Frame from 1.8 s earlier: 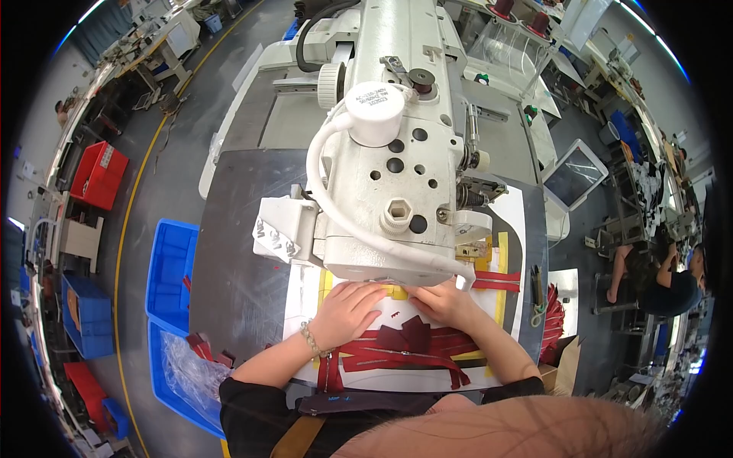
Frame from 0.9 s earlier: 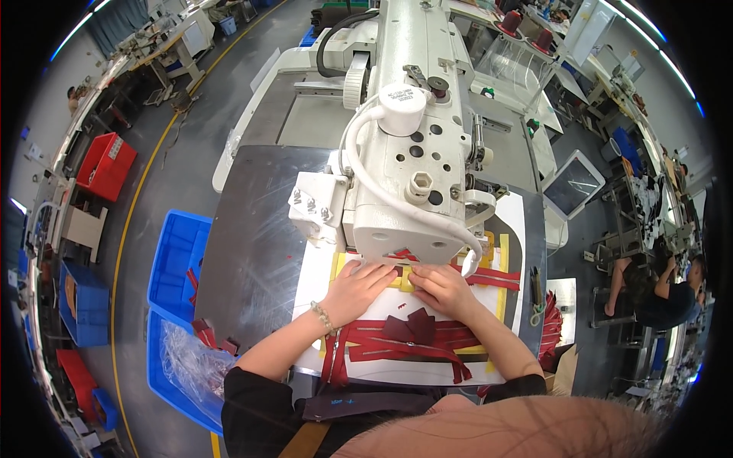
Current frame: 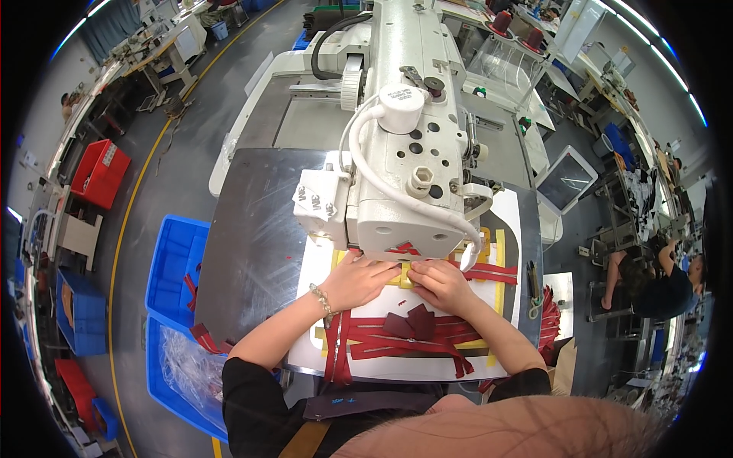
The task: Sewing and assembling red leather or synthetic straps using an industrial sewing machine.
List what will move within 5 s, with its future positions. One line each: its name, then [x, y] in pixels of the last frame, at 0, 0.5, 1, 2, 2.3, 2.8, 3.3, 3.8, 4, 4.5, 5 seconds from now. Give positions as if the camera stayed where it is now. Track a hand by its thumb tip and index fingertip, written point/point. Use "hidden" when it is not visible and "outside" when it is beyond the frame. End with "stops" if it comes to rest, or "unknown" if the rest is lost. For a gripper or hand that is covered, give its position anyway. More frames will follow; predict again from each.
red zipper strip with leather end tab: [479, 271] [464, 270] [461, 270] [459, 273] [460, 271] [461, 267] [459, 266] [461, 266] [458, 263] [465, 251] [467, 250]
left hand: [380, 286]/[398, 270] [384, 288]/[392, 272] [369, 285]/[366, 267] [380, 288]/[387, 270] [381, 284]/[389, 265] [381, 279]/[388, 261] [378, 280]/[387, 262] [374, 280]/[383, 261] [367, 275]/[377, 256] [372, 265]/[361, 248] [378, 264]/[371, 243]
right hand: [416, 290]/[412, 275] [402, 289]/[401, 268] [403, 287]/[402, 268] [403, 289]/[402, 271] [404, 286]/[402, 268] [403, 284]/[401, 266] [403, 284]/[400, 265] [405, 287]/[406, 274] [402, 282]/[402, 272] [407, 275]/[408, 262] [410, 270]/[414, 260]

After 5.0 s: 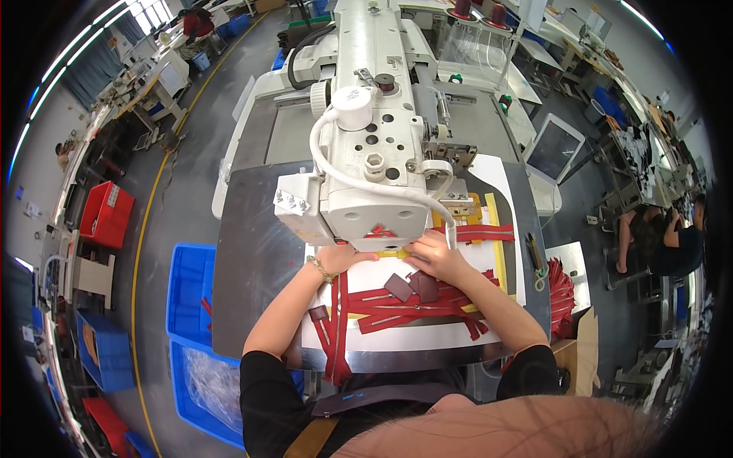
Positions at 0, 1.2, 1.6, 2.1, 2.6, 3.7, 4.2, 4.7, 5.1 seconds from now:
red zipper strip with leather end tab: [462, 232] [460, 249] [468, 250] [470, 249] [455, 249] [480, 274] [440, 284] [402, 303] [400, 304]
left hand: [378, 259]/[370, 240] [384, 275]/[371, 245] [384, 276]/[369, 243] [385, 280]/[369, 250] [384, 279]/[369, 267] [378, 283]/[379, 275] [378, 282]/[383, 278] [362, 263]/[364, 287] [370, 270]/[368, 292]
right hand: [409, 260]/[410, 249] [409, 275]/[409, 265] [409, 243]/[416, 215] [415, 237]/[423, 223] [403, 255]/[412, 251] [432, 268]/[435, 266] [409, 290]/[415, 290] [390, 287]/[380, 296] [391, 287]/[381, 294]

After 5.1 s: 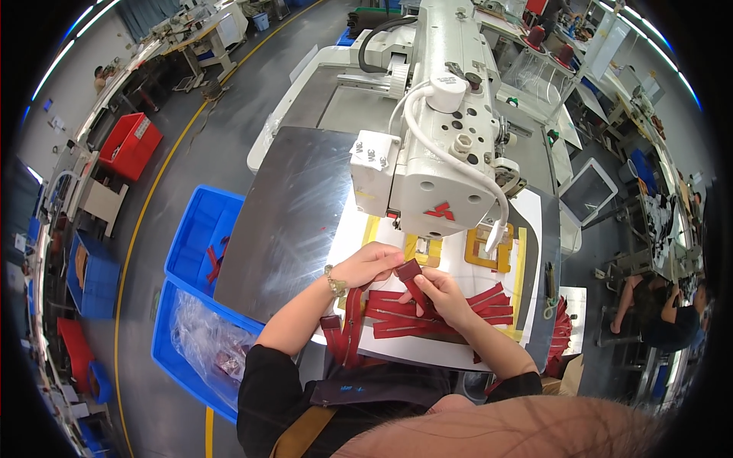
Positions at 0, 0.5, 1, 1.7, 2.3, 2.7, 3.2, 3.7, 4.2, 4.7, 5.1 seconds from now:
red zipper strip with leather end tab: [421, 295] [418, 292] [434, 288] [397, 312] [398, 319] [396, 319] stops
small dark red leather tab: [421, 296] [421, 296] [421, 296] [421, 296] [421, 296] [421, 296] [421, 296] [421, 296] [420, 291] [430, 268] [422, 266]
left hand: [403, 254]/[394, 276] [407, 268]/[391, 276] [402, 259]/[388, 267] [401, 263]/[390, 270] [407, 274]/[390, 279] [405, 270]/[392, 274] [404, 266]/[395, 263] [396, 253]/[393, 250] [396, 254]/[394, 252] [403, 274]/[406, 268] [411, 274]/[414, 267]
right hand: [417, 277]/[404, 281] [411, 283]/[402, 289] [445, 290]/[437, 288] [402, 375]/[378, 361] [431, 277]/[429, 280] [423, 280]/[422, 278] [444, 280]/[445, 273] [428, 311]/[435, 286] [419, 307]/[431, 286] [438, 272]/[441, 273] [434, 267]/[430, 258]

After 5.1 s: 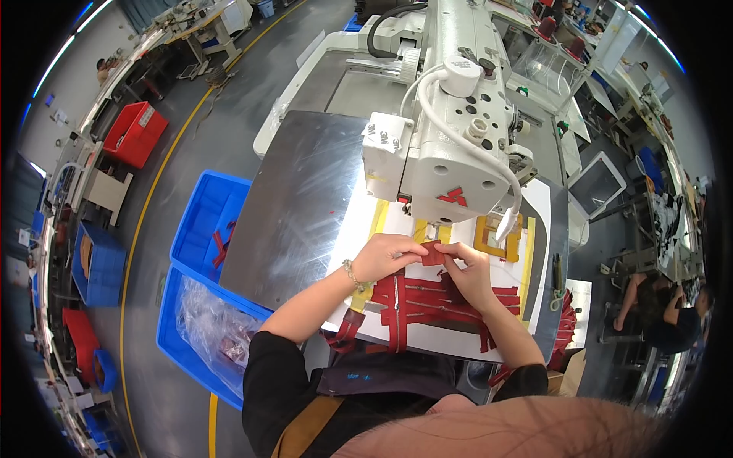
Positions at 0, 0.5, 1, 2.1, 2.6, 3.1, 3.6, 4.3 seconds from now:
small dark red leather tab: [432, 253] [433, 260] [431, 256] [427, 251] [427, 252] [428, 251] [426, 265] [436, 236]
left hand: [419, 261]/[423, 253] [420, 265]/[423, 257] [422, 263]/[419, 258] [423, 255]/[415, 257] [424, 255]/[415, 258] [424, 256]/[409, 260] [420, 271]/[408, 270] [424, 265]/[421, 257]
right hand: [443, 254]/[439, 246] [439, 256]/[438, 257] [435, 257]/[434, 256] [428, 261]/[429, 261] [432, 258]/[430, 260] [432, 257]/[432, 260] [430, 270]/[433, 269] [440, 233]/[441, 238]

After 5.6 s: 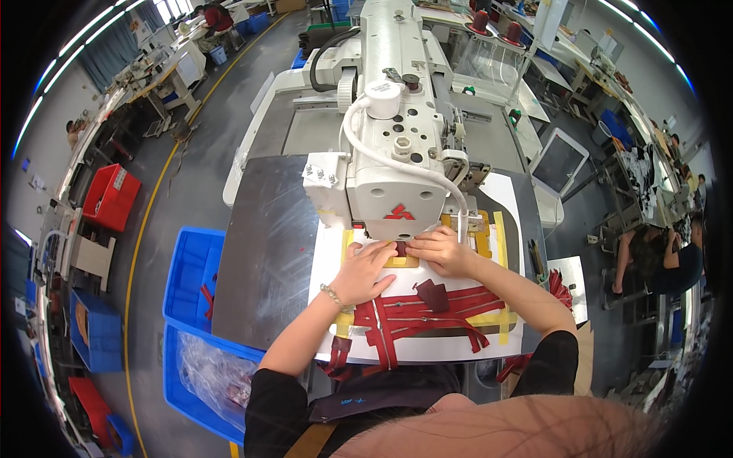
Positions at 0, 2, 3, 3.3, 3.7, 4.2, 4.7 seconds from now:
red zipper strip with leather end tab: [380, 327] [380, 327] [286, 299] [283, 304] [288, 287] stops
red zipper strip with leather end tab: [338, 358] [338, 358] [253, 299] [250, 305] [253, 284] stops
left hand: [393, 278]/[395, 251] [379, 389]/[378, 372] [216, 312]/[212, 305] [205, 321]/[197, 313] [207, 308]/[198, 290] [359, 297]/[362, 286] [391, 307]/[384, 300]
right hand: [428, 257]/[411, 250] [430, 265]/[426, 259] [458, 270]/[456, 266] [458, 270]/[457, 265] [457, 272]/[456, 267] [455, 272]/[453, 268] [441, 304]/[441, 280]

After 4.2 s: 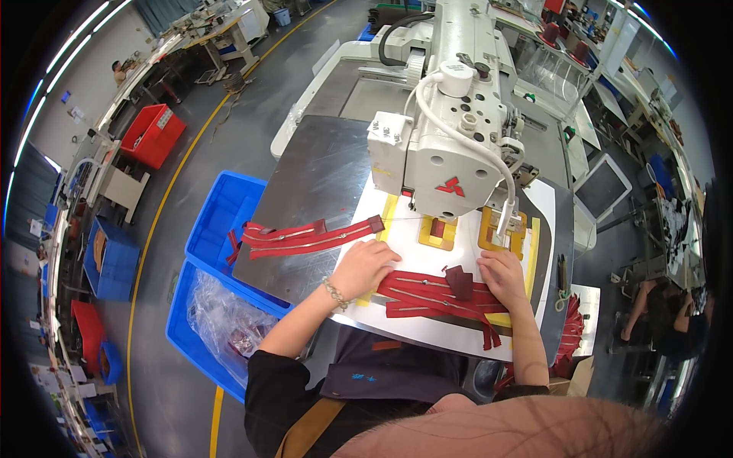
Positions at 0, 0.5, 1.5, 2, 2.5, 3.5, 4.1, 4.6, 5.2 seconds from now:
red zipper strip: [441, 282] [441, 282] [447, 285] [476, 241] [478, 242] [488, 244] [499, 248] [503, 251] [514, 253]
dark red leather tab pile: [459, 282] [461, 280] [439, 265] [444, 266] stops
left hand: [388, 269]/[394, 258] [416, 287]/[411, 278] [426, 286]/[429, 281] [457, 279]/[470, 259] [456, 294]/[459, 253] [448, 295]/[458, 286] [438, 292]/[444, 266] [437, 298]/[446, 269] [437, 299]/[444, 270]
right hand: [484, 268]/[484, 262] [465, 295]/[470, 271] [450, 286]/[444, 274] [498, 242]/[494, 239] [494, 239]/[491, 233] [472, 225]/[464, 218] [474, 259]/[465, 246] [477, 260]/[464, 248] [475, 265]/[462, 253]

